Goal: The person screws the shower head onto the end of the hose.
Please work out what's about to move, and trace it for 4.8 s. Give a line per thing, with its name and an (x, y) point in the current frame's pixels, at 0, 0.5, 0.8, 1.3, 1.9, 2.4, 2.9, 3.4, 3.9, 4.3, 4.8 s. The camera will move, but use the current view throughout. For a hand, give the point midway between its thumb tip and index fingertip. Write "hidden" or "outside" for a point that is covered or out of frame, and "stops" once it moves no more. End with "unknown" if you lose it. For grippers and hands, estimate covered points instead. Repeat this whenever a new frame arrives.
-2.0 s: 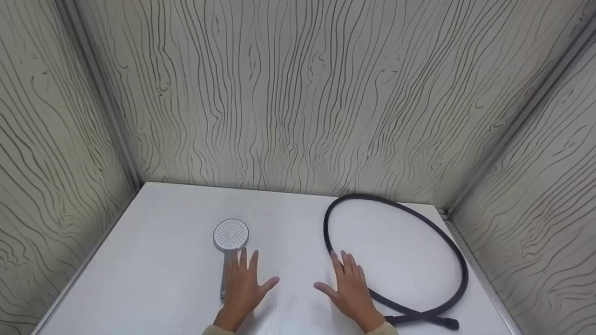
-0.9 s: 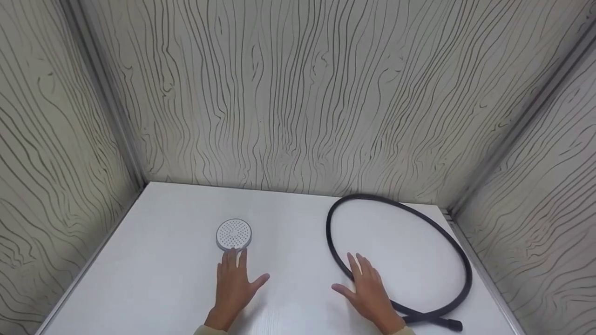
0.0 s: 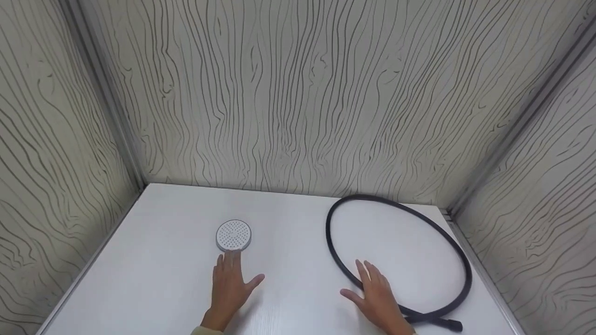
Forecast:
left hand: (259, 269) (256, 269) (255, 269) (252, 268) (249, 269) (245, 271) (243, 273) (242, 276) stops

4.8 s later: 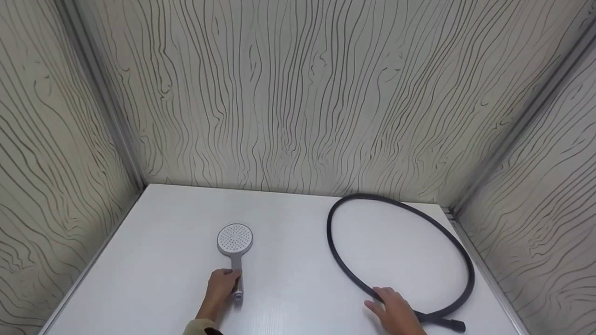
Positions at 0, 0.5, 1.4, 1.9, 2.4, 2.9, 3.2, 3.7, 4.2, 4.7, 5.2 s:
right hand: (375, 303) (378, 303) (381, 305) (389, 313) (395, 316) (392, 331) outside (390, 324) (383, 309) (378, 302) (372, 297)

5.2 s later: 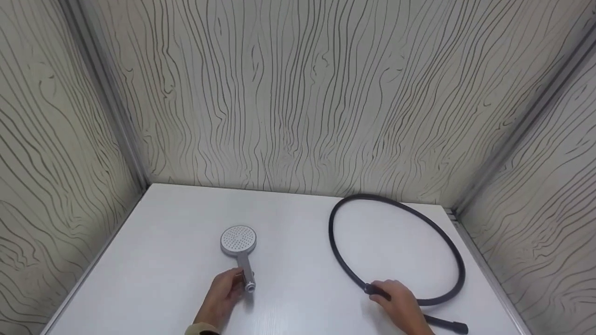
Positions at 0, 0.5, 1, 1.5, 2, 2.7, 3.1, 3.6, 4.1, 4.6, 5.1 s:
chrome shower head: (240, 249) (240, 248) (239, 247) (234, 250) (231, 247) (228, 250) (227, 250) (229, 245) (229, 242) (231, 239) (233, 240)
left hand: (251, 276) (251, 273) (248, 268) (251, 269) (247, 267) (248, 264) (246, 266) (249, 265) (253, 264) (256, 264) (260, 264)
right hand: (375, 298) (369, 296) (363, 297) (362, 295) (360, 294) (361, 296) (359, 295) (359, 290) (356, 286) stops

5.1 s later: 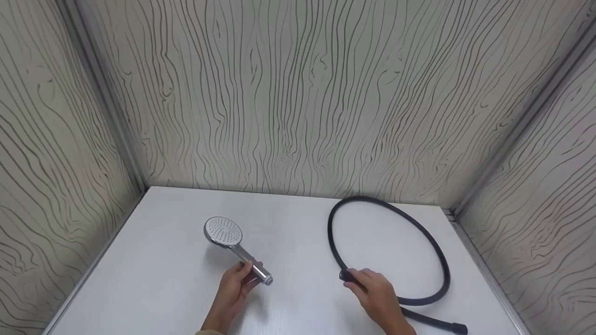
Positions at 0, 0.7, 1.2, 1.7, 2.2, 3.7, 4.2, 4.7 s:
left hand: (259, 266) (262, 266) (263, 267) (264, 268) (267, 268) (272, 269) stops
right hand: (351, 285) (346, 284) (344, 285) (340, 286) (337, 288) (332, 290) (330, 291) (323, 293)

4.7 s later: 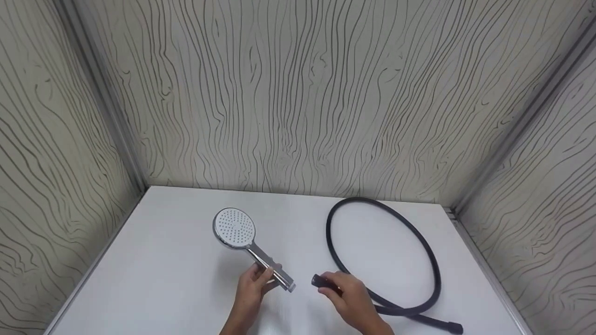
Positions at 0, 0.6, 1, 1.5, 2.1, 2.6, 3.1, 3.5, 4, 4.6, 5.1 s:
chrome shower head: (244, 239) (244, 241) (249, 241) (249, 243) (244, 247) (240, 247) (237, 254) (237, 253) (245, 259) stops
left hand: (277, 268) (281, 269) (284, 270) (283, 270) (285, 273) (281, 273) (279, 274) (280, 276) (286, 282) stops
right hand: (324, 292) (315, 299) (312, 301) (309, 303) (309, 301) (307, 299) (306, 298) (306, 298) (308, 295) (308, 305) (308, 301)

